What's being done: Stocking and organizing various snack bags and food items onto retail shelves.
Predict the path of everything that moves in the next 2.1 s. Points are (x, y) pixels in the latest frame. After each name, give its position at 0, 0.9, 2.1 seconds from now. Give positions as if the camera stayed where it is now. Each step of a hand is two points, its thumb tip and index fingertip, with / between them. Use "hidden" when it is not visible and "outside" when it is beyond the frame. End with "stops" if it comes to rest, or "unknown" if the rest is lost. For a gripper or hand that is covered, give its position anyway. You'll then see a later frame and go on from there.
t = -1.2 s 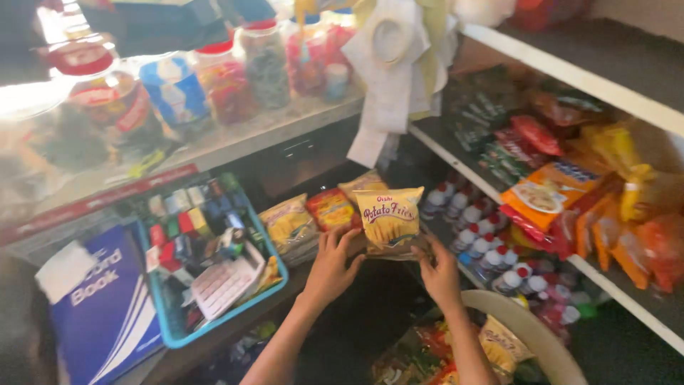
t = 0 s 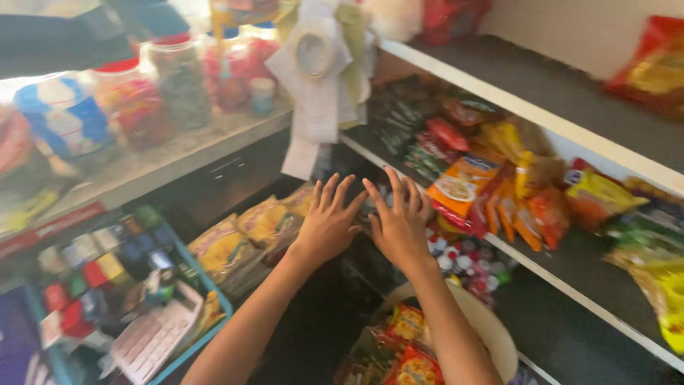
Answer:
yellow Potato Fries snack bag: hidden outside (666, 122)
left hand: (359, 231)/(365, 190) (614, 173)/(609, 155) (626, 189)/(592, 131)
right hand: (371, 217)/(367, 181) outside outside

